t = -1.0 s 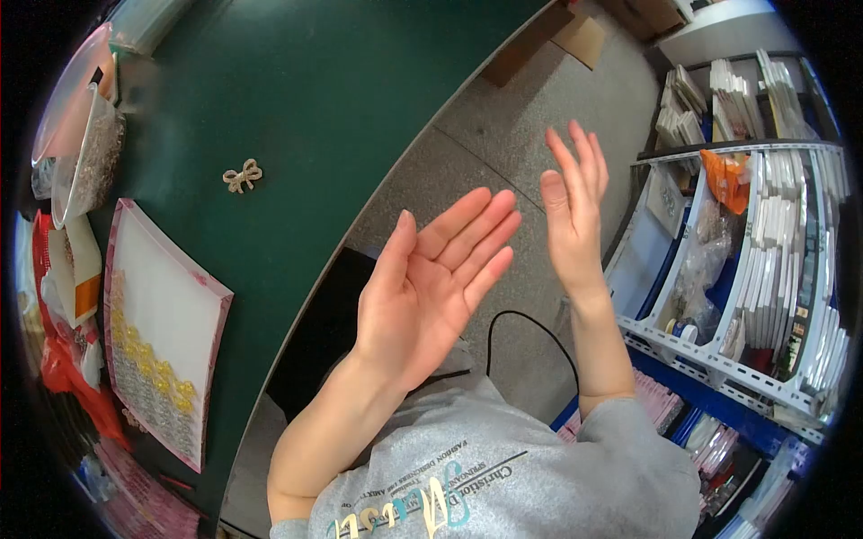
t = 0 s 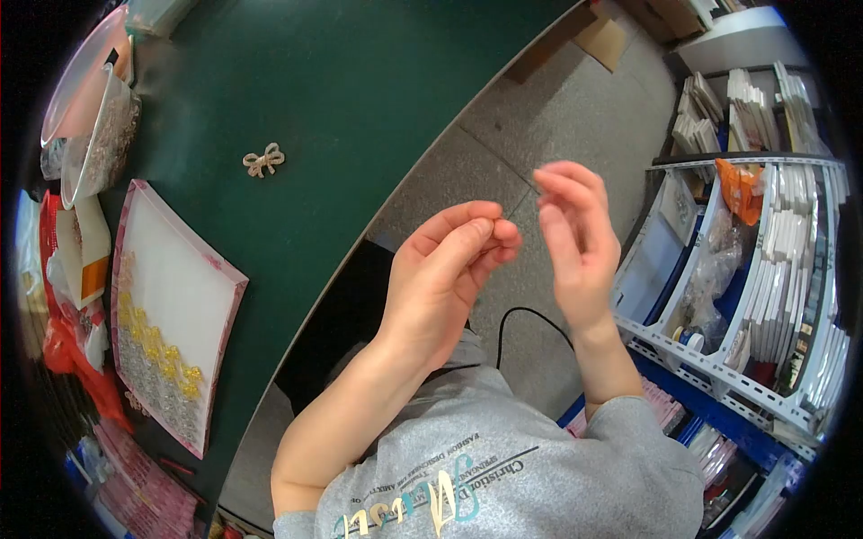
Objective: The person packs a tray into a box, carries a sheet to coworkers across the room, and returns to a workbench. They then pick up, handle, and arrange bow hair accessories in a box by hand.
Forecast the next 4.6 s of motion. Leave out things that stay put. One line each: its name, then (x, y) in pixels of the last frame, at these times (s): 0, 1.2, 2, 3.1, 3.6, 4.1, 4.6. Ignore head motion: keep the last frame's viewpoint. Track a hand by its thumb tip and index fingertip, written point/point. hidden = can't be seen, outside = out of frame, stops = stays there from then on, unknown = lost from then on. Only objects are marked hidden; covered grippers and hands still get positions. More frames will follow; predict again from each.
left hand: (477, 216)/(497, 213) (498, 246)/(498, 212) (480, 229)/(498, 207) (399, 195)/(493, 172) (506, 219)/(510, 194) (504, 213)/(510, 202) (485, 199)/(505, 189)
right hand: (549, 217)/(543, 182) (529, 238)/(530, 230) (514, 239)/(528, 229) (637, 190)/(550, 169) (638, 241)/(525, 210) (641, 247)/(523, 220) (645, 251)/(573, 241)

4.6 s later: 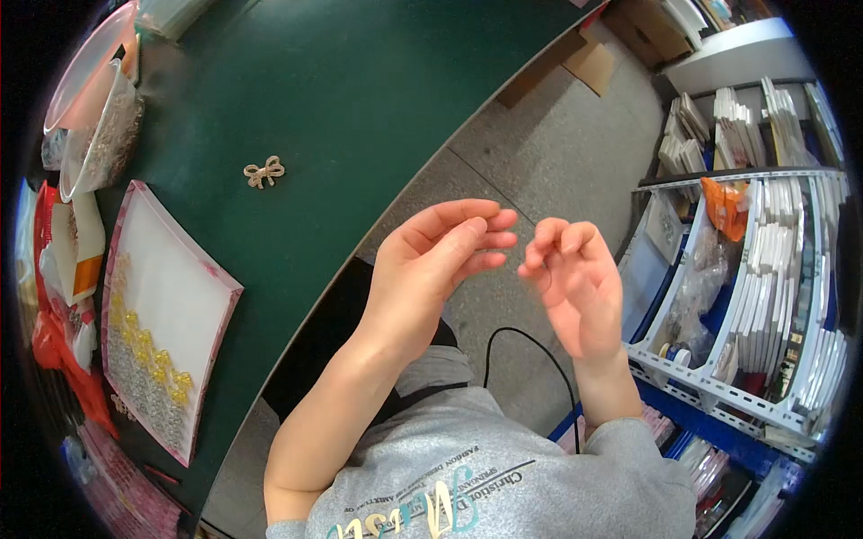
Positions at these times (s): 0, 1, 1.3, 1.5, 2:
left hand: (475, 216)/(494, 208) (450, 217)/(481, 199) (409, 212)/(479, 188) (397, 218)/(467, 189) (332, 369)/(353, 411)
right hand: (625, 264)/(557, 256) (637, 211)/(543, 184) (634, 220)/(529, 199) (639, 226)/(525, 202) (602, 285)/(439, 212)

